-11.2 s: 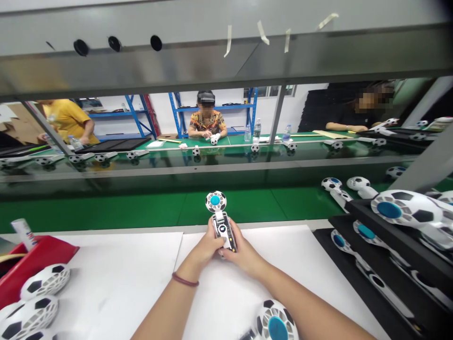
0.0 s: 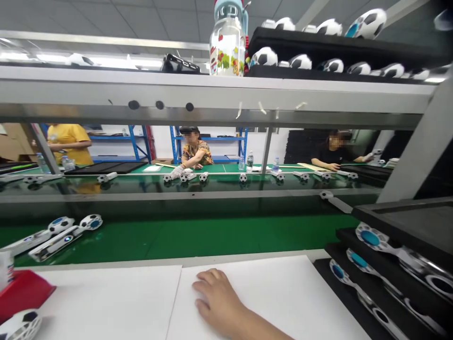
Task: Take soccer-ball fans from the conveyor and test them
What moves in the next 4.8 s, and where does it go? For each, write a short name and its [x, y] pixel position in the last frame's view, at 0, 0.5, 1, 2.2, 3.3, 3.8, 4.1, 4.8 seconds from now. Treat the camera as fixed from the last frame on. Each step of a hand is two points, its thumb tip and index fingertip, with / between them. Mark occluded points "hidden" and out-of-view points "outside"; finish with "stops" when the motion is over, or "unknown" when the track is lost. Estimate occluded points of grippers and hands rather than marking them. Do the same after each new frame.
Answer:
soccer-ball handheld fan: [67, 238] [67, 238] [67, 238] [134, 225] [257, 266] [252, 269] [249, 270] [246, 271]

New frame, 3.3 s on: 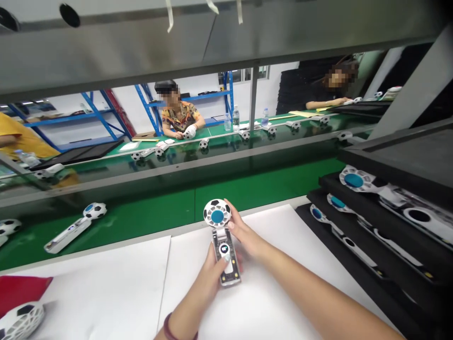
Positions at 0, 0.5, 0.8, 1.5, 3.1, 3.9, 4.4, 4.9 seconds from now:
soccer-ball handheld fan: [222, 242] [222, 241] [222, 240] [222, 238] hidden hidden [282, 177] [282, 177]
soccer-ball handheld fan: [75, 229] [75, 229] [75, 229] [75, 229] [75, 229] [75, 229] [155, 211] hidden
left hand: [230, 251]/[227, 240] [228, 251]/[224, 238] [228, 250]/[225, 238] [231, 254]/[224, 238] [230, 263]/[233, 238] [205, 237]/[208, 228] [167, 211]/[161, 216] [238, 221]/[230, 207]
right hand: [225, 223]/[223, 204] [224, 241]/[215, 241] stops

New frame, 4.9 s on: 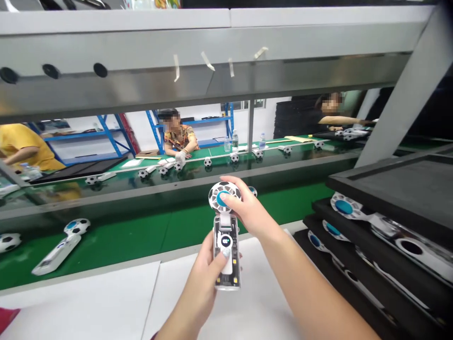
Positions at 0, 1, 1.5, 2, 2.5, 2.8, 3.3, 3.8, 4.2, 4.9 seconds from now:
soccer-ball handheld fan: hidden hidden hidden [216, 242] [185, 251] hidden hidden hidden [243, 185] [243, 185]
soccer-ball handheld fan: [61, 247] [61, 247] [61, 247] [61, 247] [61, 247] [61, 247] [61, 247] [61, 247] [150, 218] hidden
left hand: [230, 247]/[224, 231] [234, 256]/[234, 241] [233, 264]/[229, 241] [231, 265]/[221, 234] [228, 267]/[220, 227] [153, 225]/[161, 210] [129, 225]/[130, 215] [134, 246]/[123, 238] [146, 231]/[134, 224] [219, 245]/[215, 225]
right hand: [219, 195]/[220, 180] [218, 200]/[218, 183] [217, 206]/[221, 172] [207, 227]/[193, 225] [206, 228]/[200, 224] unknown

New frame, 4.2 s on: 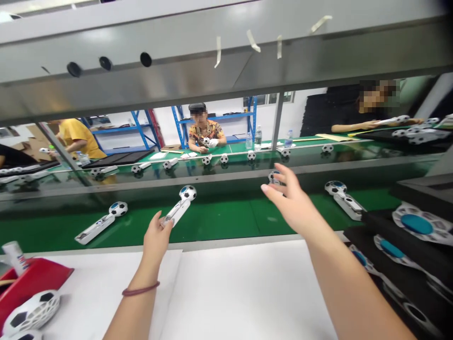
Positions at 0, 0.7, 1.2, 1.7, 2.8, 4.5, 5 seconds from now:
soccer-ball handheld fan: [179, 207] [285, 237] [281, 239] [279, 241] [225, 222] [167, 216] [239, 184]
soccer-ball handheld fan: [101, 223] [101, 223] [101, 223] [101, 223] [101, 223] [101, 223] [180, 216]
left hand: [172, 218]/[161, 210] [251, 245]/[243, 222] [258, 248]/[245, 221] [262, 259]/[249, 227] [228, 239]/[212, 206] [203, 205]/[200, 200] [188, 210]/[179, 206]
right hand: [263, 184]/[276, 165] [250, 201]/[250, 173] [248, 197]/[246, 175] [246, 203]/[245, 175] [233, 221]/[230, 186] [278, 203]/[263, 194] [301, 222]/[278, 203]

